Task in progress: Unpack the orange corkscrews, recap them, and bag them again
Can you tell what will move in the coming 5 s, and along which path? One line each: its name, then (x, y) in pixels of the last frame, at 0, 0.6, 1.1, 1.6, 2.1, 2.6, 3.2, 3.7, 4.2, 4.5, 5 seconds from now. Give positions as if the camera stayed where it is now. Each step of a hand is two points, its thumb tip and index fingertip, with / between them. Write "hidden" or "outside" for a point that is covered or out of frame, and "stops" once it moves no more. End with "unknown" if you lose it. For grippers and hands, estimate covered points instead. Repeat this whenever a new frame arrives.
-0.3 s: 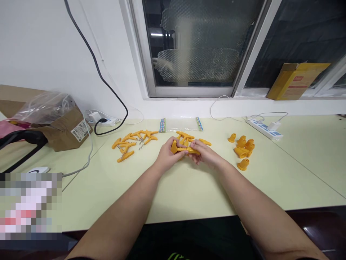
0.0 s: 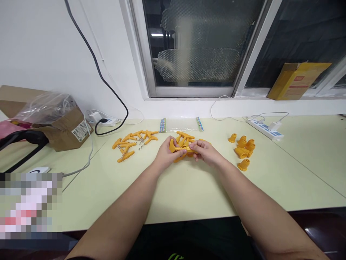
orange T-handle corkscrew: (175, 147) (209, 131) (191, 132) stops
orange corkscrew cap: (191, 150) (213, 141) hidden hidden hidden hidden hidden hidden hidden hidden hidden
orange T-handle corkscrew: (150, 139) (150, 139) (150, 139) (152, 138) (148, 141) (153, 141) (161, 141) (168, 147) (173, 148) (175, 149) (178, 153)
orange corkscrew cap: (240, 152) hidden hidden hidden hidden (232, 156) (221, 148) (203, 143) (193, 148) (194, 148) (195, 156)
left hand: (187, 151)/(176, 147) (153, 144)/(151, 139) (151, 146)/(151, 142) (150, 143)/(146, 136) (147, 130)/(144, 131) unknown
right hand: (189, 146)/(190, 149) (208, 139)/(216, 141) (218, 134)/(219, 134) (224, 145)/(227, 142) (224, 149)/(222, 142) (227, 153)/(224, 146) (216, 149)/(216, 145) (197, 141)/(200, 143) (190, 153)/(190, 147) (190, 153)/(190, 149) (188, 148)/(192, 156)

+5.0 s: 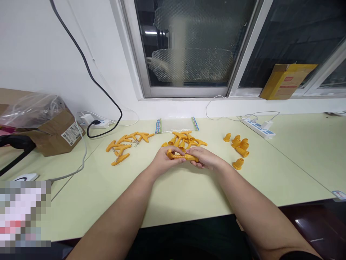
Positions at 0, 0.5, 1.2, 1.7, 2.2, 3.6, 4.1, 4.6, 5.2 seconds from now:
orange T-handle corkscrew: (173, 155) (168, 149) (172, 152) (182, 142) (206, 137) hidden hidden hidden hidden
orange corkscrew cap: (191, 157) (186, 149) (188, 151) (199, 145) (210, 143) hidden hidden hidden hidden
orange T-handle corkscrew: (145, 136) (145, 136) (145, 136) (145, 136) (145, 136) (152, 146) (151, 146) (151, 142) (161, 141)
orange corkscrew cap: (227, 137) (227, 137) (227, 137) (227, 137) (227, 137) (227, 137) (224, 138) (223, 139) (204, 138)
left hand: (186, 160)/(184, 155) (182, 153)/(176, 151) (184, 156)/(180, 152) (173, 151)/(171, 142) (156, 146)/(153, 142) (153, 152)/(155, 146) (152, 152)/(150, 148) (154, 144)/(151, 140) (168, 142)/(164, 139)
right hand: (184, 149)/(188, 157) (186, 150)/(186, 149) (186, 145)/(190, 152) (196, 140)/(198, 141) (207, 146)/(207, 142) (200, 140)/(199, 135) (213, 138)/(219, 134) (219, 139)/(219, 132) (199, 138)/(211, 137)

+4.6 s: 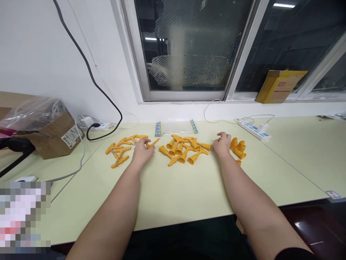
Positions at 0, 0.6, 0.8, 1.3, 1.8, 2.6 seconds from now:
orange T-handle corkscrew: (151, 144) (161, 143) (160, 145) (165, 148) (169, 150) (168, 148)
orange corkscrew cap: (221, 142) (202, 140) (195, 146) (187, 147) (188, 150) (185, 153)
left hand: (154, 147)/(151, 142) (168, 144)/(163, 141) (164, 143)/(161, 143) (171, 147)/(166, 146) (182, 153)/(171, 151) (180, 150)/(169, 151)
right hand: (217, 141)/(217, 135) (197, 141)/(209, 139) (189, 149)/(196, 147) (187, 150)/(187, 146) (182, 151)/(184, 152) (182, 150)/(182, 153)

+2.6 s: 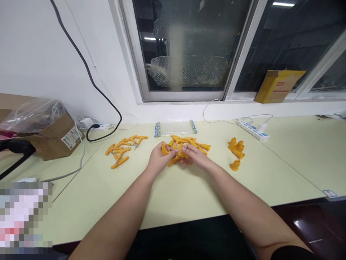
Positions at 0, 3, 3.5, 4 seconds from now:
orange T-handle corkscrew: (167, 149) (196, 128) stops
orange corkscrew cap: (183, 154) (206, 138) stops
right hand: (181, 150)/(181, 154) (205, 134)/(207, 136) stops

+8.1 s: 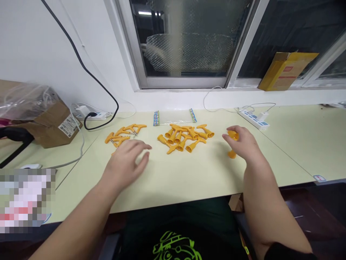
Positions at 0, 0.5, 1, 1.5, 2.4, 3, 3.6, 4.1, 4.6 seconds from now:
orange T-handle corkscrew: (121, 139) (121, 139) (144, 126) (160, 132) (169, 136) (166, 136) (167, 137) (173, 133) (202, 122)
orange corkscrew cap: (232, 154) (231, 152) (202, 138) (186, 132) (185, 143) (182, 139) (183, 141) (186, 142) (208, 130)
left hand: (142, 150)/(143, 147) (125, 146)/(122, 142) (154, 127)/(148, 118) (166, 131)/(159, 124) (177, 140)/(172, 129) (174, 137)/(169, 128) (175, 140)/(171, 128) (164, 133)/(163, 124) (142, 148)/(139, 141)
right hand: (224, 135)/(226, 131) (229, 155)/(229, 148) (203, 141)/(200, 134) (185, 136)/(187, 130) (182, 135)/(181, 140) (181, 138)/(182, 135) (179, 142)/(182, 141) (183, 137)/(183, 139) (207, 130)/(204, 127)

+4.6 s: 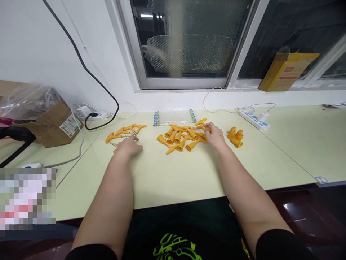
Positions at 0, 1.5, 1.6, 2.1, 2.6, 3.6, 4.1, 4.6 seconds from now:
orange T-handle corkscrew: (122, 149) (150, 133) (150, 133) (157, 135) (165, 137) (164, 139) (165, 143) (161, 139)
orange corkscrew cap: (231, 133) (221, 131) (222, 131) (195, 131) (189, 137) (184, 138) (184, 144) (181, 138)
left hand: (141, 148)/(139, 141) (152, 133)/(150, 128) (154, 134)/(152, 128) (164, 134)/(157, 127) (172, 139)/(167, 131) (179, 142)/(166, 136) (180, 148)/(170, 137) (177, 141)/(165, 136)
right hand: (206, 130)/(204, 128) (217, 134)/(217, 131) (219, 133)/(219, 130) (194, 129)/(195, 127) (183, 141)/(187, 136) (183, 136)/(185, 139) (181, 137)/(184, 143) (183, 142)/(184, 133)

